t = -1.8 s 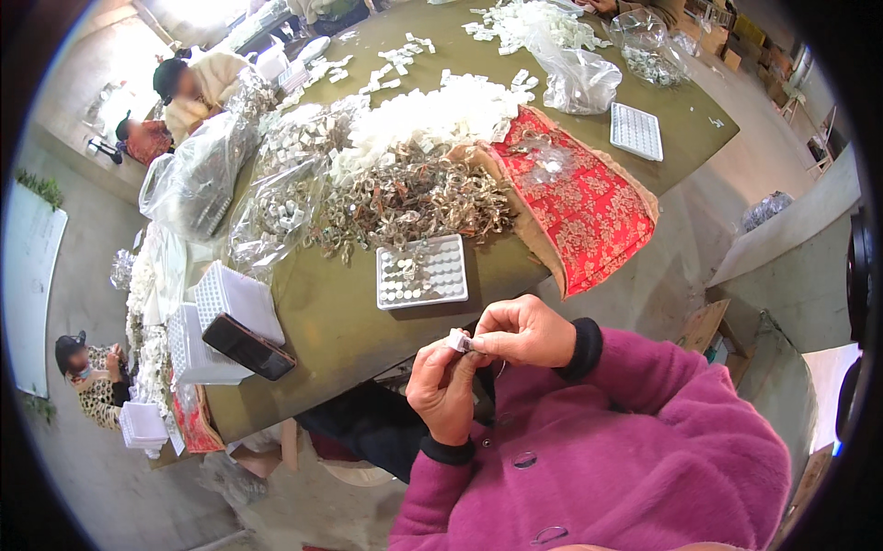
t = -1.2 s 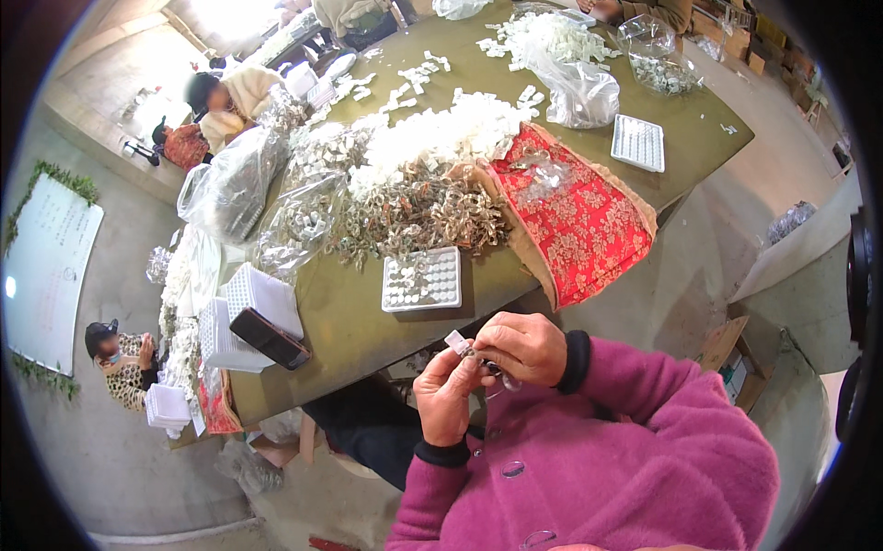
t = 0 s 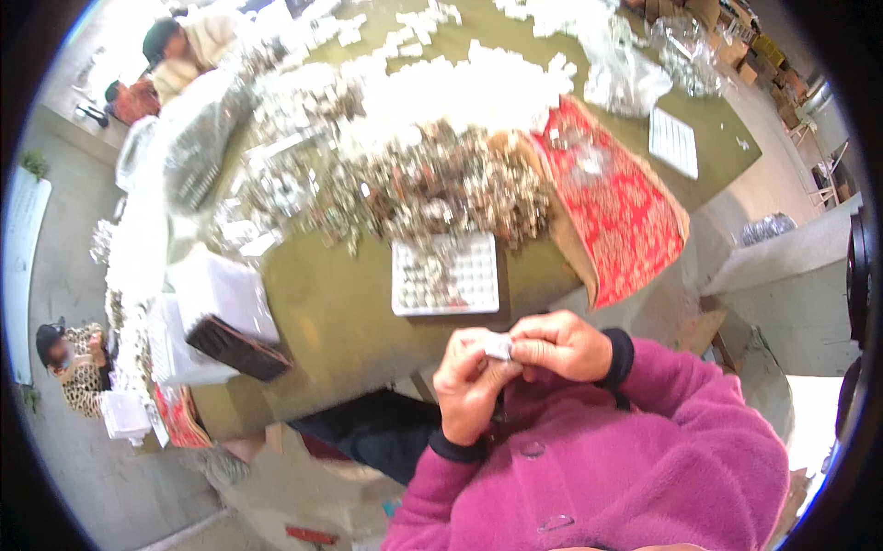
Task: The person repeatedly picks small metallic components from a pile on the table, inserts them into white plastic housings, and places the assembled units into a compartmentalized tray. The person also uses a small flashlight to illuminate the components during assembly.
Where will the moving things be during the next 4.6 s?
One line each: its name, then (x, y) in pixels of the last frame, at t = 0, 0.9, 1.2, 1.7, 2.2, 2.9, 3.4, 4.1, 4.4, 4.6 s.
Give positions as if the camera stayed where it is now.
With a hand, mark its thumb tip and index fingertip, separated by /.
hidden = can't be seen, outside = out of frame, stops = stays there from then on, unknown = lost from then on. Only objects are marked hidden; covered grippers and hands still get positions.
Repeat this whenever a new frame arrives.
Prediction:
white battery housing with LED wire: (497, 346) (516, 356) (522, 354) (549, 354) (544, 340) (555, 316) (563, 312) (560, 328) (549, 328) (555, 334)
left hand: (513, 364)/(503, 348) (511, 365)/(509, 347) (527, 366)/(520, 350) (550, 364)/(545, 341) (542, 350)/(534, 325) (550, 327)/(546, 305) (555, 315)/(550, 296) (553, 322)/(544, 309) (544, 331)/(534, 318) (549, 331)/(537, 320)
right hand: (513, 350)/(508, 359) (525, 354)/(534, 362) (526, 365)/(539, 370) (554, 352)/(558, 361) (569, 334)/(559, 344) (604, 207)/(603, 193) (593, 190)/(595, 184) (593, 210)/(596, 207) (598, 207)/(597, 203) (602, 203)/(600, 203)

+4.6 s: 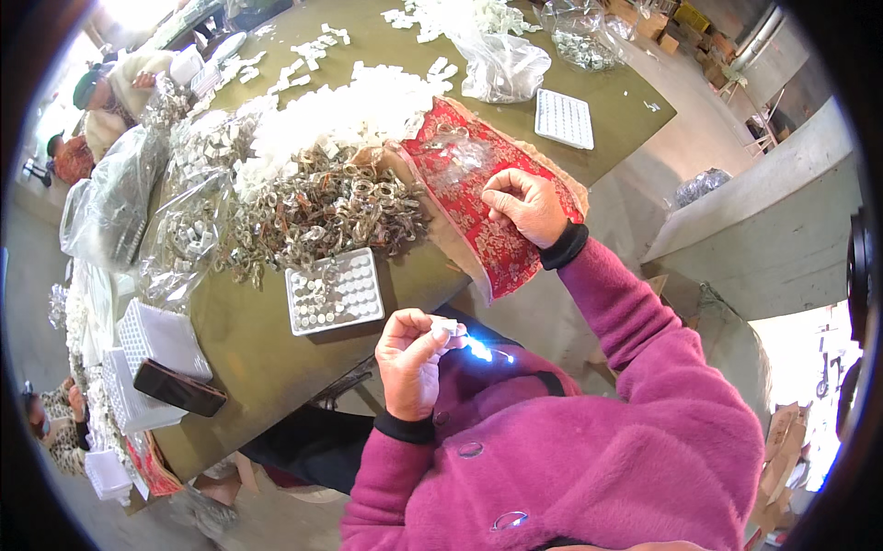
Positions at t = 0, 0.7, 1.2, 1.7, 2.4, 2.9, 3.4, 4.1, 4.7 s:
white battery housing with LED wire: (448, 332) (430, 327) (416, 336) (419, 342) (418, 362) hidden hidden hidden hidden
small clear plastic tab: hidden (453, 272) (430, 320) (426, 335) hidden hidden hidden hidden hidden
coiled LED wire bundle: (443, 139) (443, 139) (443, 139) (443, 139) (443, 139) (438, 143) (414, 162) (420, 297) (461, 303)
left hand: (440, 330)/(427, 321) (413, 335)/(417, 314) (399, 342)/(401, 320) (408, 347)/(409, 325) (405, 362)/(410, 337) (168, 250)/(170, 250) (340, 261)/(326, 235) (404, 306)/(404, 292) (436, 320)/(428, 309)
right hand: (484, 195)/(484, 195) (461, 267)/(455, 265) (446, 324)/(426, 314) (435, 338)/(433, 330) (433, 336)/(426, 327) (449, 148)/(442, 136) (428, 172)/(423, 155) (429, 298)/(422, 288) (461, 311)/(458, 307)

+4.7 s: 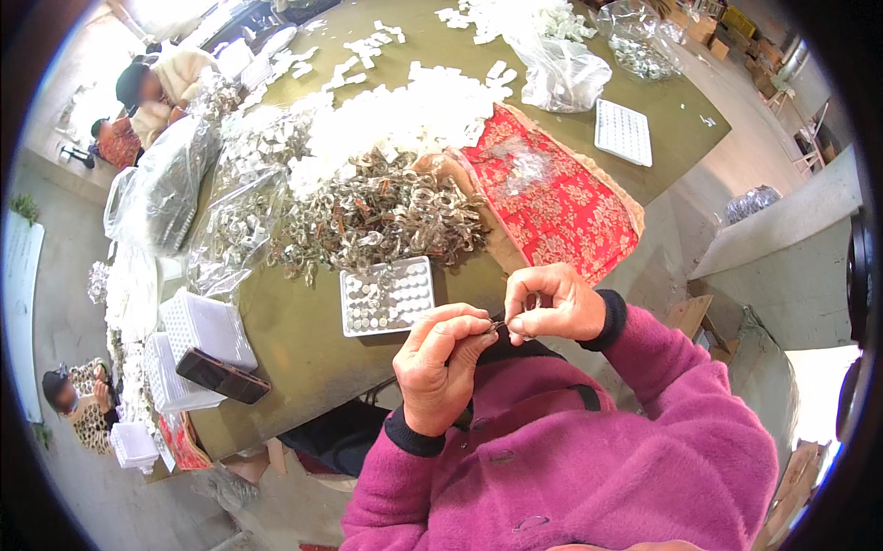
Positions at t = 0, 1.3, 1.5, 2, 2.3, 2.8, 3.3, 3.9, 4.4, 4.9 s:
coiled LED wire bundle: (513, 320) (470, 281) (473, 282) (474, 281) (480, 269) (430, 355) (415, 383) (422, 384) (426, 385) (432, 366)
white hinged plastic housing: hidden hidden hidden hidden (318, 217) (412, 385) (422, 382) (416, 387) (416, 383) (413, 373)
left hand: (487, 335)/(481, 324) (347, 161)/(337, 157) (358, 163)/(348, 157) (322, 156)/(311, 161) (278, 204)/(285, 208) (394, 359)/(398, 354) (413, 370)/(420, 363) (434, 387)/(418, 367) (429, 389)/(415, 366) (424, 376)/(413, 353)
right hand: (512, 327)/(510, 323) (480, 286)/(479, 277) (479, 284)/(478, 276) (479, 280)/(477, 273) (483, 273)/(482, 266) (449, 351)/(442, 347) (428, 384)/(417, 377) (432, 380)/(424, 374) (439, 378)/(427, 372) (445, 369)/(435, 356)

